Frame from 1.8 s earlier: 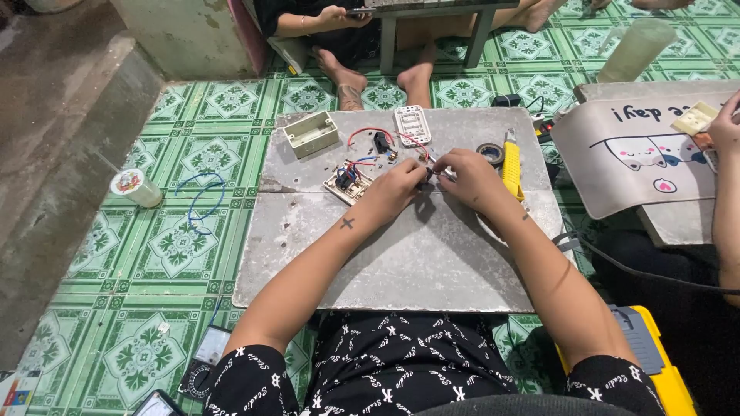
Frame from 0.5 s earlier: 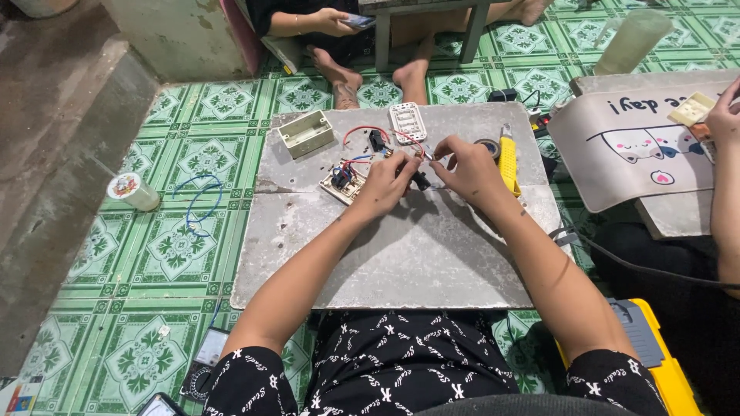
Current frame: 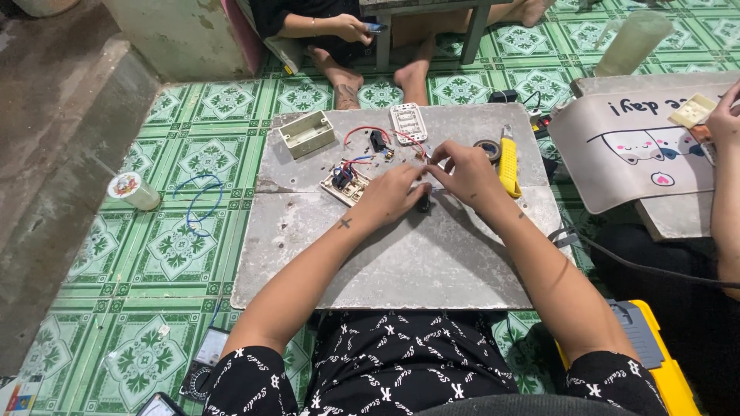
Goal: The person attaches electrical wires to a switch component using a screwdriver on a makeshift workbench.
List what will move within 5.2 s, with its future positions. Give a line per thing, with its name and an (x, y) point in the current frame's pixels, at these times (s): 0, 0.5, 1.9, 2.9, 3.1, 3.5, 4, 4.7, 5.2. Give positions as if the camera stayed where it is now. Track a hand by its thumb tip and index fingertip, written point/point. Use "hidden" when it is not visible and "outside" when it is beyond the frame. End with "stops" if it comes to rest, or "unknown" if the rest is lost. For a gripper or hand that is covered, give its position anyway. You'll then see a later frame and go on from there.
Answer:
red and yellow screwdriver: hidden hidden hidden (455, 177) (456, 164) (448, 145) (448, 155) (435, 170) (433, 165)
cream socket plate with wires: (345, 183) (345, 183) (345, 183) (345, 183) (334, 181) (336, 181) (319, 177) stops
small metal terminal: hidden (417, 166) (420, 168) (406, 153) (406, 153) hidden hidden (380, 142) (374, 135)
left hand: (427, 186)/(426, 174) (418, 173)/(422, 160) (419, 173)/(421, 163) (400, 161)/(406, 155) (400, 162)/(407, 154) (406, 170)/(415, 170) (378, 149)/(386, 149) (382, 143)/(383, 134) (375, 139)/(380, 128)
right hand: (433, 169)/(436, 160) (424, 167)/(427, 163) (429, 166)/(422, 169) (460, 185)/(462, 176) (462, 170)/(464, 165) (452, 156)/(446, 144) (451, 162)/(444, 147) (435, 175)/(421, 162) (436, 172)/(421, 157)

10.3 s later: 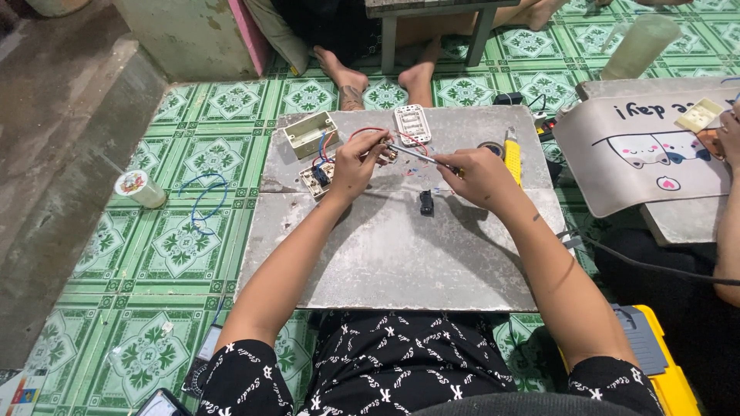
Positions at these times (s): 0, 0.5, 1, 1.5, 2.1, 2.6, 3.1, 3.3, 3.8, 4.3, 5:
red and yellow screwdriver: (444, 164) (443, 165) (444, 160) (446, 161) (446, 160) (456, 157) (446, 175) (452, 175) (493, 191) stops
small metal terminal: (384, 142) (383, 143) (383, 144) (385, 144) (384, 144) (386, 143) (396, 153) (400, 157) (405, 162) (411, 166) (414, 167)
left hand: (384, 144)/(388, 130) (383, 145)/(388, 134) (384, 143)/(390, 137) (386, 144)/(392, 135) (387, 145)/(392, 136) (388, 145)/(392, 136) (397, 153)/(394, 152) (403, 158)/(398, 156) (418, 171)/(414, 170) (410, 165)/(406, 171) (412, 171)/(407, 168)
right hand: (440, 167)/(432, 157) (441, 167)/(434, 154) (444, 163)/(433, 154) (443, 164)/(437, 156) (443, 161)/(437, 155) (452, 161)/(449, 150) (450, 179)/(443, 170) (435, 175)/(431, 158) (416, 178)/(411, 168) (414, 175)/(407, 161) (418, 174)/(413, 162)

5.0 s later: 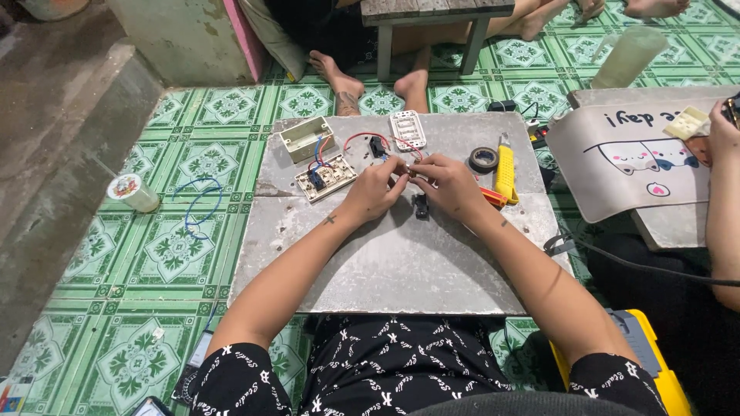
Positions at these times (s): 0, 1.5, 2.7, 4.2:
red and yellow screwdriver: (489, 196) (489, 196) (489, 196) (445, 180)
left hand: (409, 176)/(404, 173) (412, 173)/(408, 176) (405, 172)/(398, 185) (396, 197)/(403, 195)
right hand: (414, 179)/(409, 167) (415, 181)/(411, 169) (413, 186)/(410, 174) (447, 180)/(445, 172)

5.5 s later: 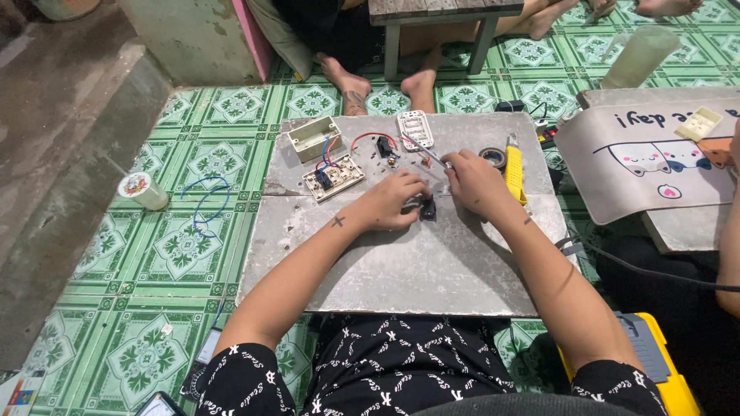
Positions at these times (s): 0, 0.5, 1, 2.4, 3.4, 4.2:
red and yellow screwdriver: (446, 165) (451, 157) (449, 151) (474, 135) stops
black switch module: (428, 208) (427, 200) (408, 174) (380, 138) stops
left hand: (419, 213)/(427, 197) (426, 214)/(435, 185) (419, 187)/(420, 161) (382, 146)/(379, 132) (386, 145)/(387, 136) (384, 145)/(385, 136)
right hand: (448, 171)/(444, 162) (452, 162)/(447, 151) (449, 160)/(442, 140) (499, 125)/(510, 115) (491, 131)/(507, 119) (491, 131)/(512, 117)

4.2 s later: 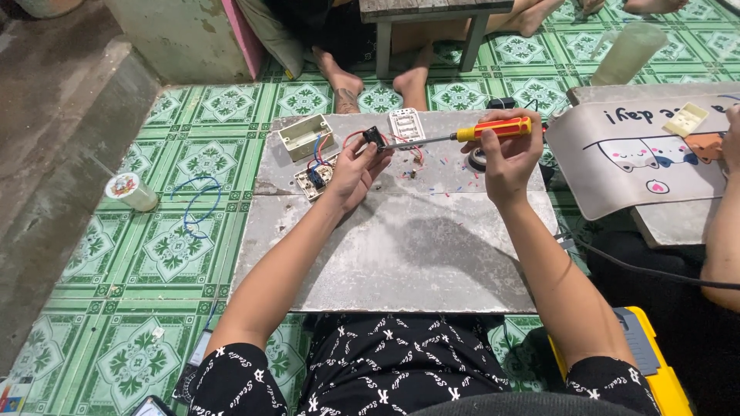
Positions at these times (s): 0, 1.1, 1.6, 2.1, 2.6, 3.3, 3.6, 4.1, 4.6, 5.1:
red and yellow screwdriver: (461, 135) (455, 135) (449, 134) (445, 136) (445, 136) (459, 130) stops
right hand: (481, 129)/(501, 115) (477, 131)/(501, 107) (467, 133)/(498, 101) (475, 132)/(491, 102) (473, 137)/(498, 99) (494, 124)/(513, 101) (493, 124)/(514, 100) (492, 122)/(511, 103) (494, 122)/(510, 113) (480, 127)/(514, 88)

